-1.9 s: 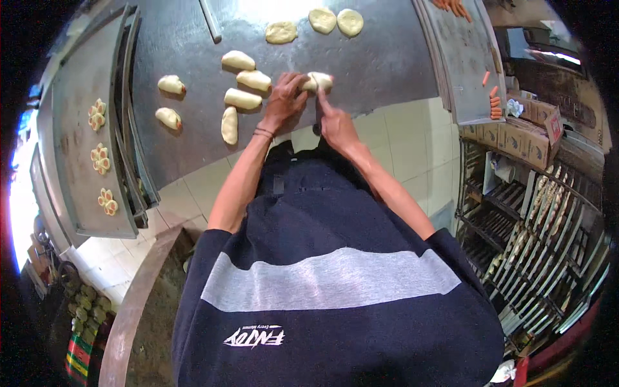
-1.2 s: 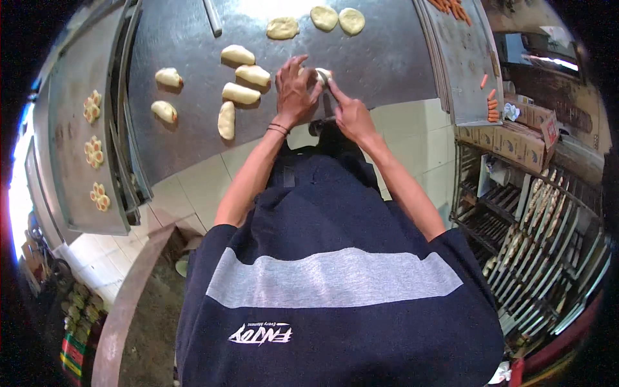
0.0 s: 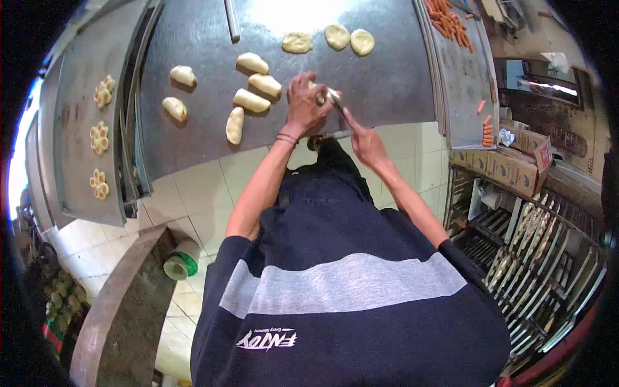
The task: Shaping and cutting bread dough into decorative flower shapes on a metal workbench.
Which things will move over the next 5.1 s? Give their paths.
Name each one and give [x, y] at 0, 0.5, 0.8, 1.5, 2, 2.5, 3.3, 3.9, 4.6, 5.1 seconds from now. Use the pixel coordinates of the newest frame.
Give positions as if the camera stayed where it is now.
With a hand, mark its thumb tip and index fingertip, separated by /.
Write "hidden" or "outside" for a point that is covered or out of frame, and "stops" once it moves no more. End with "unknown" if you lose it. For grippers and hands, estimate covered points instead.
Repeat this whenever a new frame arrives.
white-handled knife: [341, 110] [324, 103] [316, 113] [316, 121] [348, 124] [386, 72] stops
sausage-filled dough roll: [323, 95] [319, 94] [317, 95] [317, 98] [312, 91] [327, 91] [290, 94] [291, 94] [296, 100] [300, 90]
left hand: [331, 98]/[324, 89] [303, 106]/[302, 95] [301, 110]/[301, 98] [305, 113]/[300, 107] [284, 102]/[282, 100] [321, 85]/[326, 76] [282, 73]/[285, 71] [284, 76]/[284, 74] [304, 88]/[298, 79] [290, 78]/[280, 76]
right hand: [357, 138]/[346, 110] [326, 126]/[321, 96] [323, 132]/[318, 101] [322, 140]/[317, 111] [351, 144]/[348, 115] [358, 90]/[358, 74] [307, 81]/[310, 66] [299, 85]/[296, 72] [313, 86]/[307, 76] [313, 86]/[311, 76]

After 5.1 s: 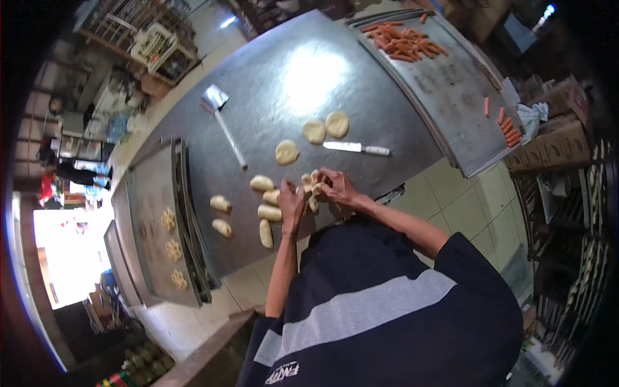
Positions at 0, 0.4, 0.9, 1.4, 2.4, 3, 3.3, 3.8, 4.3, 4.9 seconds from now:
sausage-filled dough roll: [310, 189] [303, 186] [299, 189] [299, 196] [315, 187] [328, 191] [249, 251] [186, 298] [190, 284] [169, 281]
left hand: [299, 183]/[292, 183] [295, 186]/[291, 181] [293, 209]/[291, 208] [295, 212]/[292, 213] [304, 196]/[298, 192] [325, 203]/[316, 185] [246, 262]/[235, 245] [182, 303]/[173, 297] [185, 289]/[176, 284] [175, 274]/[167, 269]
right hand: [318, 182]/[315, 174] [313, 183]/[314, 180] [302, 198]/[300, 185] [304, 205]/[305, 194] [318, 178]/[333, 166] [333, 195]/[329, 180] [253, 252]/[250, 237] [187, 298]/[185, 289] [193, 279]/[189, 269] [253, 222]/[249, 215]

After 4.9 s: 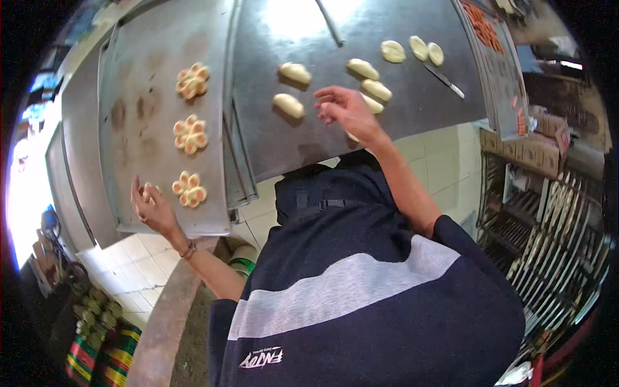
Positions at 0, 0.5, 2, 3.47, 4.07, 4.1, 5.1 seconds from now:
white-handled knife: [445, 80] [446, 69] [429, 94] [420, 100] [423, 94] [424, 92] [422, 104]
sausage-filled dough roll: [376, 90] [382, 77] [410, 89] [408, 86] [407, 87] [407, 87] [403, 89]
left hand: [151, 183]/[138, 175] [362, 89]/[373, 76] [391, 104]/[396, 80] [403, 98]/[397, 89] [402, 95]/[396, 85] [403, 95]/[397, 85] [377, 106]/[373, 95]
right hand: [324, 107]/[316, 97] [444, 81]/[441, 72] [417, 103]/[416, 80] [419, 112]/[408, 91] [425, 103]/[410, 84] [424, 103]/[410, 83] [414, 122]/[411, 97]

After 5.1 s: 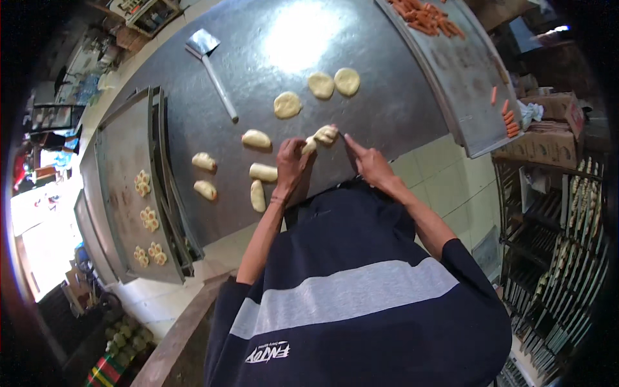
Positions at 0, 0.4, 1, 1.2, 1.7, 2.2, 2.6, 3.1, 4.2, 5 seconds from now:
white-handled knife: [349, 146] [329, 153] [340, 173] [330, 157] [334, 150] [368, 118] [381, 117] stops
sausage-filled dough roll: [320, 138] [317, 140] [317, 151] [316, 143] [321, 127] [312, 148] [315, 137] [317, 137] [311, 136] [312, 129]
left hand: [310, 158]/[303, 148] [313, 158]/[303, 149] [305, 168]/[300, 159] [308, 164]/[302, 156] [311, 151]/[305, 152] [288, 159]/[289, 155] [313, 125]/[312, 120] [309, 124]/[308, 122] [302, 126]/[297, 125] [309, 146]/[300, 136]
right hand: [356, 164]/[347, 138] [340, 172]/[327, 145] [350, 186]/[336, 164] [341, 177]/[325, 152] [346, 169]/[326, 146] [374, 132]/[369, 115] [343, 131]/[334, 122] [325, 114]/[322, 110] [317, 142]/[316, 130] [321, 134]/[325, 122]

